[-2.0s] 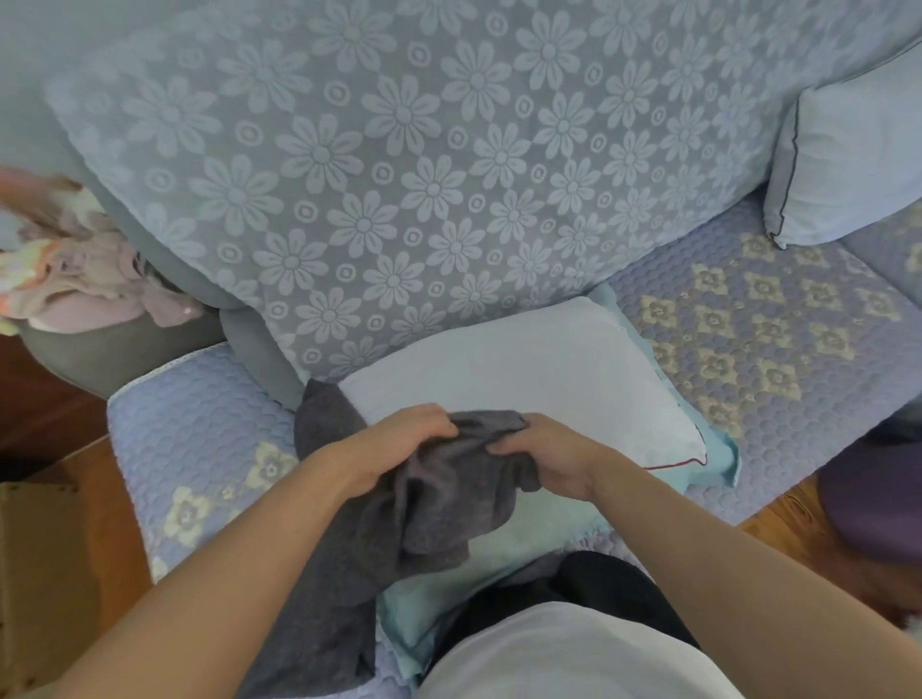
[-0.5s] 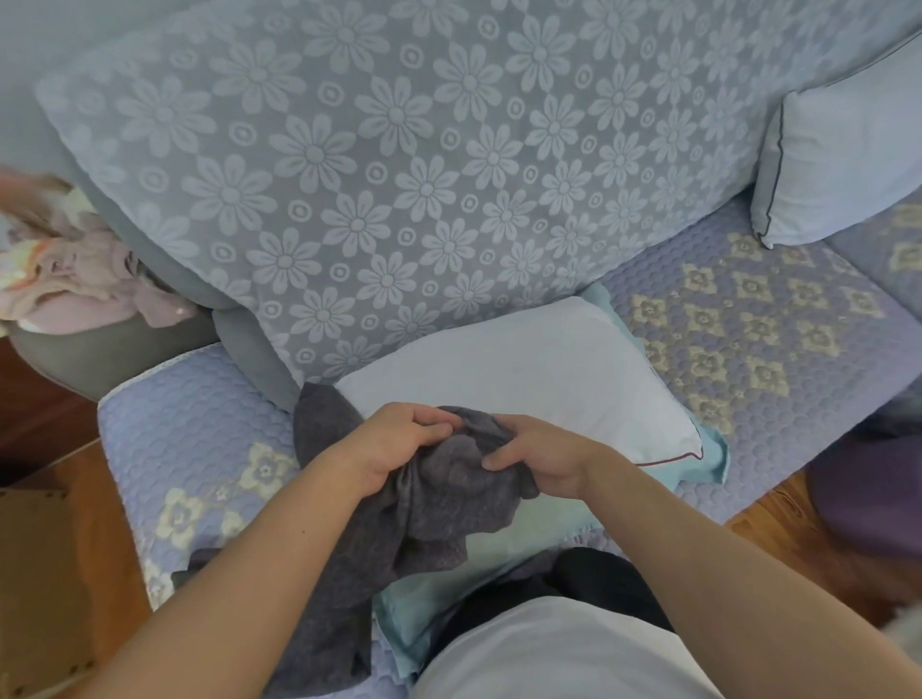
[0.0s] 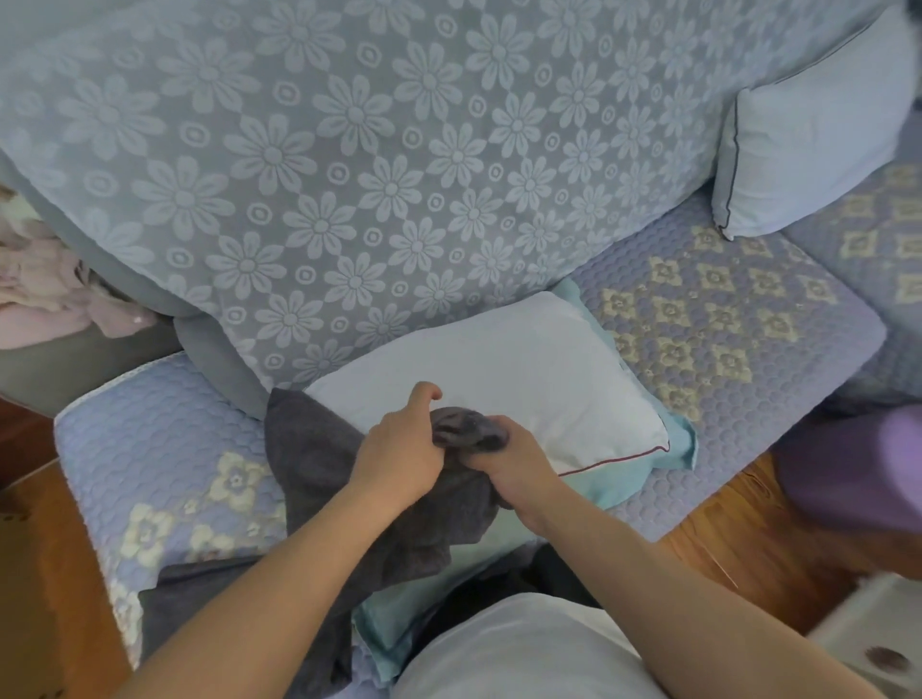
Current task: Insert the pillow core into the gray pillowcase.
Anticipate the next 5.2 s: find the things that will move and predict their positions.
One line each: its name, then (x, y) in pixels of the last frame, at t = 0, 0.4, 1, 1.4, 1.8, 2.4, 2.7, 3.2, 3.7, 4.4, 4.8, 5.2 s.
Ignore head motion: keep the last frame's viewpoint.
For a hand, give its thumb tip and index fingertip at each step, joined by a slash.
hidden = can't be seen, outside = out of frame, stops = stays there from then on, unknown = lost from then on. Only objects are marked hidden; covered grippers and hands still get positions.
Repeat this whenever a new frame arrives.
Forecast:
gray pillowcase: (403, 526) (322, 497) (384, 529) (366, 591) (343, 612) (342, 599) (324, 551) (325, 546) (239, 556) (144, 618) (202, 574) (260, 528)
white pillow core with red piping: (497, 382) (497, 382) (512, 418) (447, 402) (441, 420) (444, 418) (443, 409) (429, 398) (395, 379) (332, 379) (324, 365) (275, 388)
left hand: (436, 437)/(441, 401) (416, 489)/(406, 443) (490, 528)/(487, 530) (487, 563)/(439, 557) (456, 637)/(403, 570) (476, 579)/(453, 509) (436, 549)/(421, 513) (425, 518)/(426, 499) (323, 499)/(337, 474) (255, 511)/(215, 522) (228, 522)/(225, 507) (272, 600)/(296, 588)
right hand: (461, 457)/(463, 431) (457, 474)/(469, 467) (605, 418)/(633, 415) (457, 450)/(463, 439) (432, 505)/(436, 500) (448, 497)/(434, 519) (446, 475)/(436, 492) (457, 469)/(447, 470) (368, 460)/(345, 472) (251, 512)/(271, 522) (282, 427)/(299, 472) (368, 373)/(365, 407)

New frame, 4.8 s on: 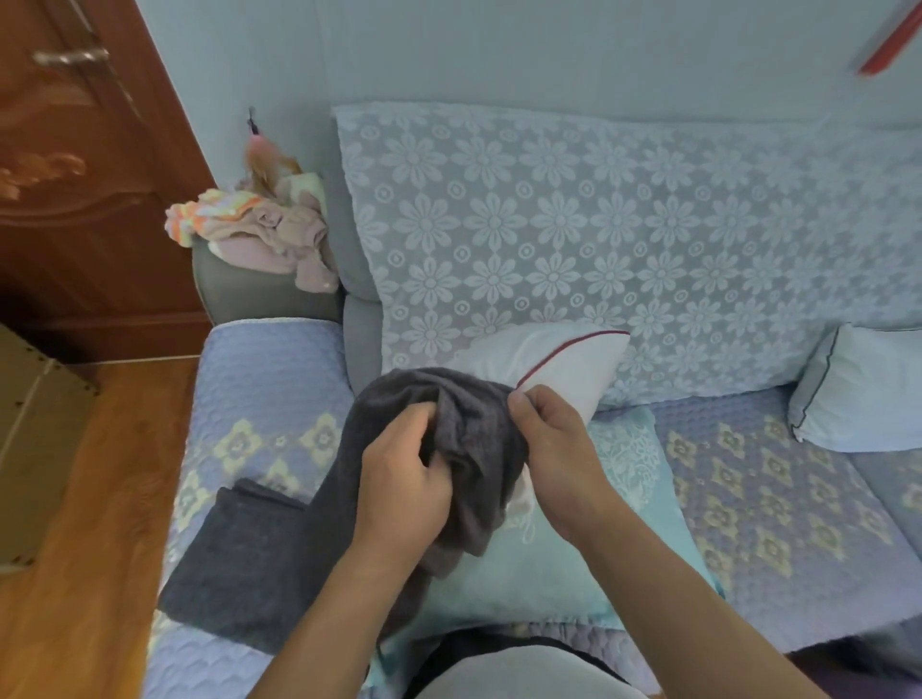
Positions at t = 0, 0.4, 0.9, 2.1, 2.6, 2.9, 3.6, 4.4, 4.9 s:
gray pillowcase: (418, 461) (476, 448) (507, 565) (499, 539) (588, 496) (511, 514) (483, 505) (448, 373) (440, 358)
white pillow core with red piping: (540, 368) (537, 364) (589, 434) (613, 463) (800, 444) (648, 551) (608, 544) (557, 523) (517, 508)
left hand: (440, 438)/(453, 425) (486, 492)/(507, 490) (497, 550)/(528, 520) (525, 591)/(539, 610) (575, 543)/(596, 549) (483, 480)/(456, 411) (456, 438)/(440, 424) (564, 462)/(530, 439) (540, 453)/(445, 395)
right hand: (511, 392)/(514, 424) (578, 384)/(564, 405) (562, 516)/(533, 515) (584, 515)/(595, 527) (668, 389)/(683, 414) (596, 414)/(609, 447) (569, 418)/(548, 426) (593, 380)/(549, 368) (537, 404)/(506, 384)

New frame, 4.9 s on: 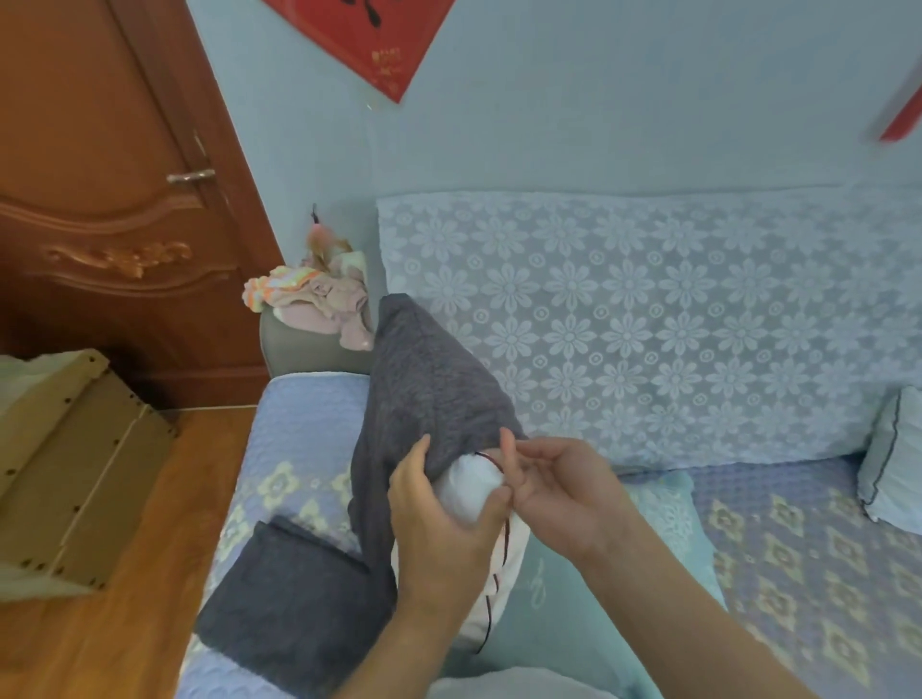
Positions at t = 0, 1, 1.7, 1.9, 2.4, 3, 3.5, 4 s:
gray pillowcase: (425, 404) (507, 399) (474, 433) (469, 461) (508, 493) (619, 483) (693, 518) (686, 590)
white pillow core with red piping: (483, 540) (442, 556) (429, 553) (433, 547) (518, 564) (593, 398) (663, 426) (658, 515)
left hand: (503, 490)/(428, 436) (462, 424)/(457, 418) (536, 462)/(531, 444) (546, 496)/(564, 467) (407, 608)/(382, 570) (396, 361)/(395, 375) (447, 349)/(435, 333) (603, 606)/(579, 585)
right hand: (504, 446)/(485, 429) (502, 462)/(528, 424) (531, 447)/(531, 446) (603, 440)/(586, 405) (698, 470)/(689, 457) (872, 316)/(843, 313) (876, 366)/(884, 364) (835, 520)/(829, 519)

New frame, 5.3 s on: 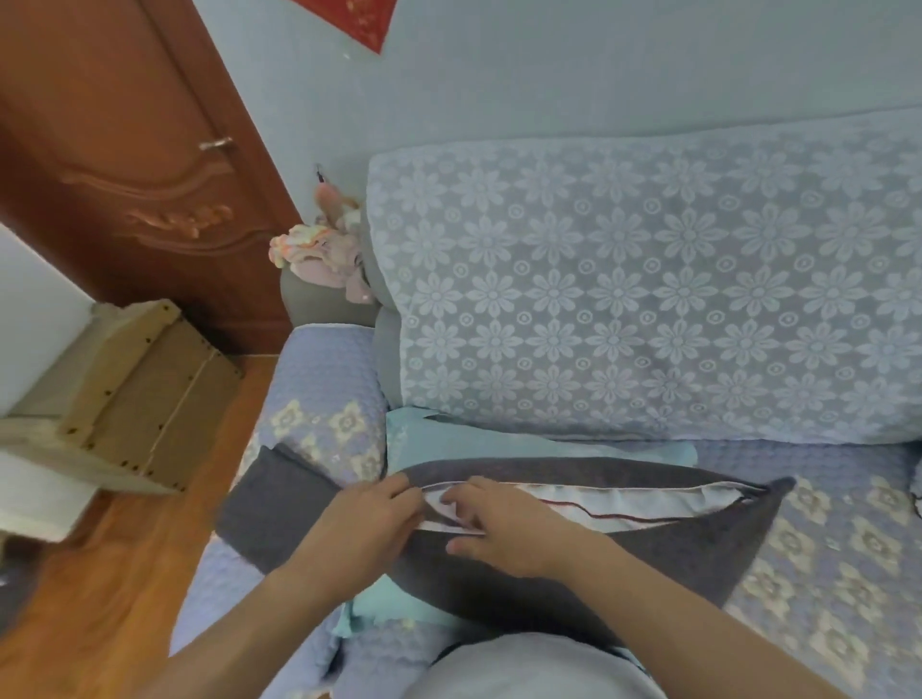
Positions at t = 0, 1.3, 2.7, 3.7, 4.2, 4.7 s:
gray pillowcase: (576, 555) (538, 587) (492, 572) (476, 564) (459, 539) (471, 545)
white pillow core with red piping: (605, 507) (554, 638) (510, 514) (497, 515) (557, 497) (578, 501)
left hand: (419, 515)/(415, 520) (358, 514)/(366, 506) (370, 496)/(378, 485) (362, 500)/(359, 506) (360, 492)/(353, 498) (460, 534)/(462, 513)
right hand: (446, 542)/(444, 501) (377, 567)/(373, 536) (368, 506)/(368, 486) (374, 501)/(369, 493) (490, 488)/(490, 493) (486, 504)/(481, 518)

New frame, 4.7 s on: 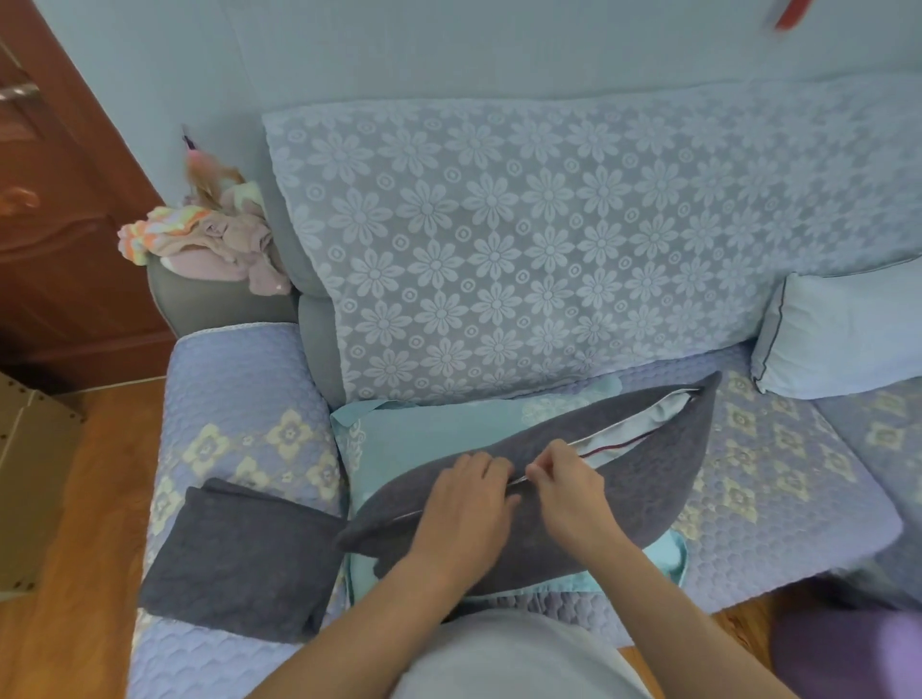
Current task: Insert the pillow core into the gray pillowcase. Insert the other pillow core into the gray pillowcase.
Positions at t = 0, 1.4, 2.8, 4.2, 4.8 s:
gray pillowcase: (533, 504) (536, 520) (541, 367) (502, 351) (502, 351)
gray pillowcase: (242, 562) (242, 562) (242, 562) (258, 493) (616, 516)
left hand: (518, 499)/(512, 479) (537, 504)/(529, 480) (502, 362)/(486, 340) (170, 486)/(190, 472) (565, 444)/(575, 443)
right hand: (533, 462)/(537, 476) (674, 426)/(677, 442) (640, 312)/(654, 269) (339, 505)/(354, 442) (629, 370)/(610, 407)

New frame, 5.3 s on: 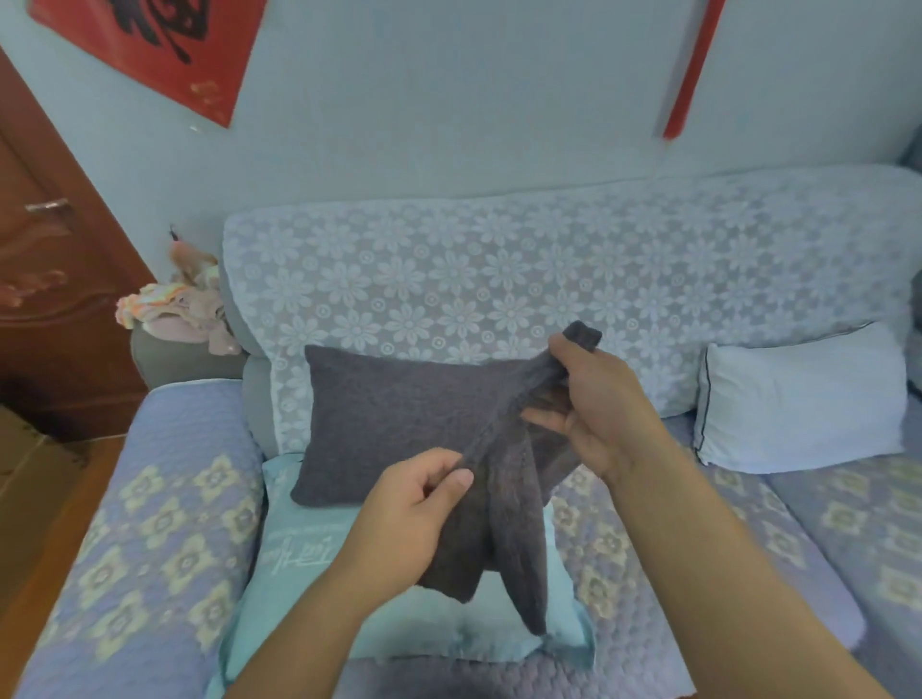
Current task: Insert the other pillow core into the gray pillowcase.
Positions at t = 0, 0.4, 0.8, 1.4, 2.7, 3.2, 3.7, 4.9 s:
gray pillowcase: (504, 483) (504, 528) (453, 290) (434, 464) (434, 464) (434, 464) (433, 456) (462, 381)
white pillow core with dark piping: (802, 401) (802, 401) (802, 401) (802, 401) (780, 392) (650, 438) (631, 455) (631, 455)
left hand: (463, 469)/(477, 487) (450, 397)/(452, 405) (282, 197)/(278, 208) (331, 534)/(343, 525) (642, 464)/(642, 465) (486, 512)/(476, 505) (315, 522)/(308, 522) (317, 211)/(312, 212)
right hand: (546, 334)/(533, 348) (604, 490)/(574, 481) (647, 268)/(623, 265) (602, 542)/(589, 520) (727, 362)/(733, 357) (591, 437)/(582, 411) (468, 535)/(474, 544) (644, 285)/(646, 258)

